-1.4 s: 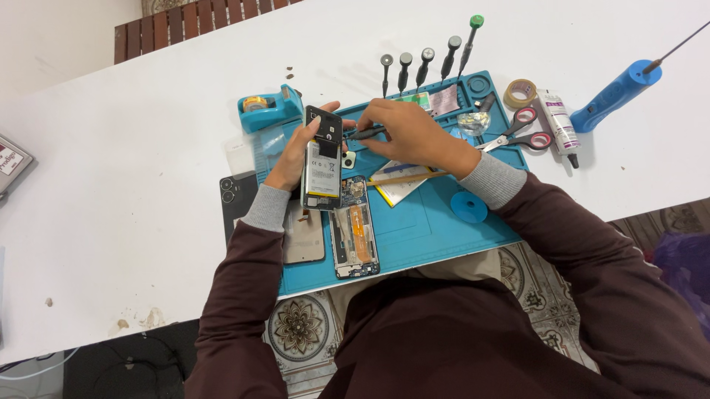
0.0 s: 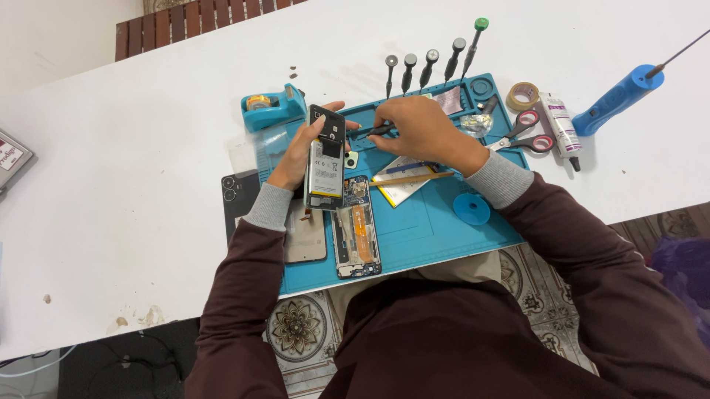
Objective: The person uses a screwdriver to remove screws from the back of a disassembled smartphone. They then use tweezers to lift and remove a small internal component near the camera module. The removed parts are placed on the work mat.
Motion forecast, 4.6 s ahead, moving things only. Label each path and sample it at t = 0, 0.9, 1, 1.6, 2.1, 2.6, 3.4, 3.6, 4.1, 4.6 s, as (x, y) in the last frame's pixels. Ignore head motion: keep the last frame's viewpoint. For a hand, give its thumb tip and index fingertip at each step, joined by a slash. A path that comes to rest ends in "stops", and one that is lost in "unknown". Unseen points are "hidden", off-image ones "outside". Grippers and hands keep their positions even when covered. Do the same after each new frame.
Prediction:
gray precision screwdriver: (380, 130) (380, 130) (380, 130) (384, 113) (380, 115) (381, 115) (381, 116) (381, 115) (381, 117) (373, 121)
left hand: (326, 115)/(347, 97) (325, 115)/(346, 97) (326, 114)/(347, 96) (324, 115)/(347, 99) (325, 124)/(346, 98) (325, 123)/(347, 98) (327, 124)/(347, 100) (327, 124)/(346, 99) (326, 124)/(347, 100) (297, 100)/(350, 97)
right hand: (370, 140)/(377, 128) (369, 141)/(378, 129) (369, 141)/(378, 129) (365, 121)/(377, 110) (361, 122)/(375, 112) (362, 123)/(375, 112) (361, 123)/(375, 111) (363, 124)/(375, 111) (363, 125)/(375, 112) (359, 129)/(359, 115)

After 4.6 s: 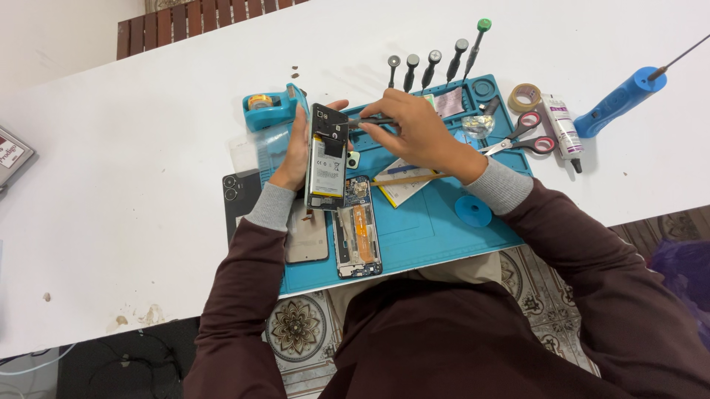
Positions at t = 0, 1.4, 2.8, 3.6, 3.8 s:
opened smartphone with exposed battery: (327, 158) (335, 161) (340, 168) stops
left hand: (299, 100)/(352, 97) (309, 111)/(343, 87) (312, 112)/(367, 110) stops
right hand: (361, 129)/(361, 115) (360, 145)/(359, 124) (367, 150)/(367, 121) (363, 148)/(366, 131) (367, 150)/(368, 122)

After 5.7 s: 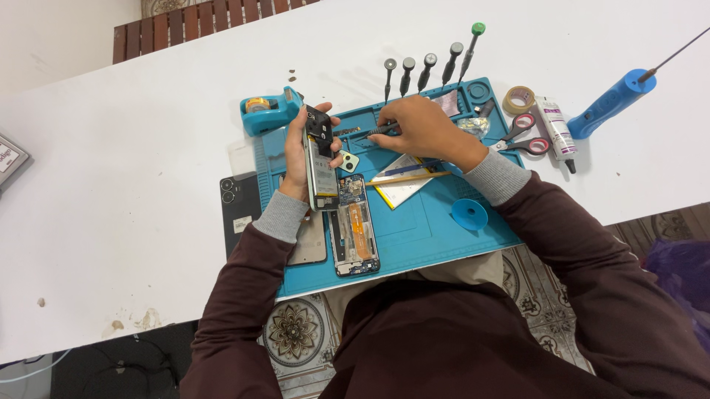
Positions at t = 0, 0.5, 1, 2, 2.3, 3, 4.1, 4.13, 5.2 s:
opened smartphone with exposed battery: (322, 160) (322, 159) (321, 160) (326, 170) (328, 171) (306, 146) stops
gray precision screwdriver: (384, 129) (384, 129) (383, 129) (381, 126) (384, 127) (382, 144) stops
left hand: (298, 106)/(330, 102) (299, 105)/(331, 101) (299, 105)/(332, 100) (304, 113)/(354, 111) (305, 113)/(355, 112) (282, 107)/(298, 83) (278, 103)/(291, 81) stops
right hand: (367, 142)/(380, 130) (366, 142)/(379, 130) (366, 142)/(378, 129) (368, 137)/(378, 125) (368, 139)/(380, 129) (369, 163)/(379, 152) (368, 164)/(379, 153) (368, 165)/(380, 153) (365, 163)/(370, 153)

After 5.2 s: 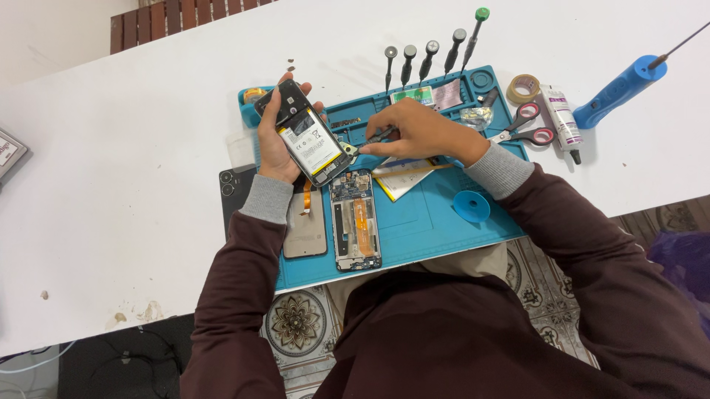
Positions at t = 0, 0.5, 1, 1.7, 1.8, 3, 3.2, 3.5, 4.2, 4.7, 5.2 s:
opened smartphone with exposed battery: (304, 134) (333, 149) (334, 149) (335, 151) (335, 151) (335, 151) (335, 153) (333, 151) (322, 140) (302, 131) (300, 131)
gray precision screwdriver: (378, 136) (379, 107) (380, 108) (375, 102) (374, 102) (376, 107) (376, 108) (379, 99) (383, 87) (378, 138) (376, 143)
left hand: (275, 92)/(288, 72) (307, 98)/(302, 71) (326, 109)/(337, 111) (324, 104)/(336, 108) (325, 105)/(336, 107) (330, 110)/(338, 110) (334, 110)/(326, 88) (327, 112)/(315, 93) (325, 113)/(326, 102) (308, 122)/(285, 72) (300, 110)/(281, 71)
right hand: (365, 155)/(370, 144) (369, 111)/(376, 114) (366, 114)/(375, 116) (367, 112)/(377, 103) (366, 113)/(376, 104) (364, 118)/(375, 107) (365, 119)/(375, 108) (370, 108)/(379, 98) (376, 91)/(386, 84) (366, 155)/(376, 143) (368, 158)/(376, 143)

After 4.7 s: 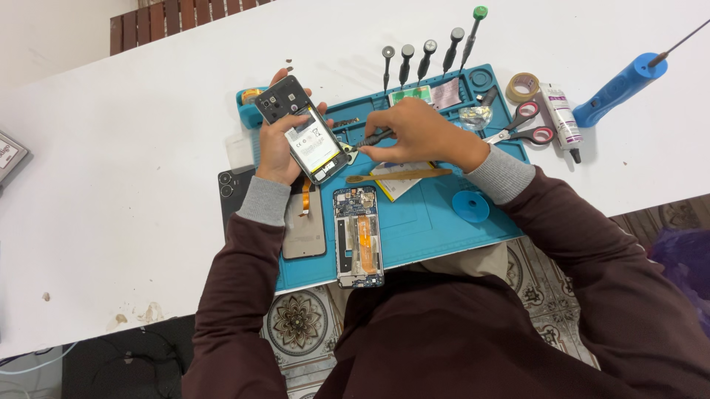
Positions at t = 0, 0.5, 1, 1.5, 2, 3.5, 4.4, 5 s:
gray precision screwdriver: (377, 137) (375, 142) (373, 143) (366, 153) (363, 155) (348, 159) (345, 163) (367, 158)
left hand: (307, 122)/(283, 72) (299, 110)/(279, 71) (295, 108)/(279, 73) (288, 107)/(279, 77) (289, 105)/(284, 77) (284, 105)/(281, 79) (286, 104)/(283, 79) (296, 99)/(293, 73)
right hand: (366, 155)/(375, 142) (368, 158)/(376, 142) (364, 159)/(372, 145) (361, 165)/(375, 155) (356, 171)/(368, 154) (350, 182)/(350, 152) (352, 175)/(358, 161) (362, 177)/(370, 154)

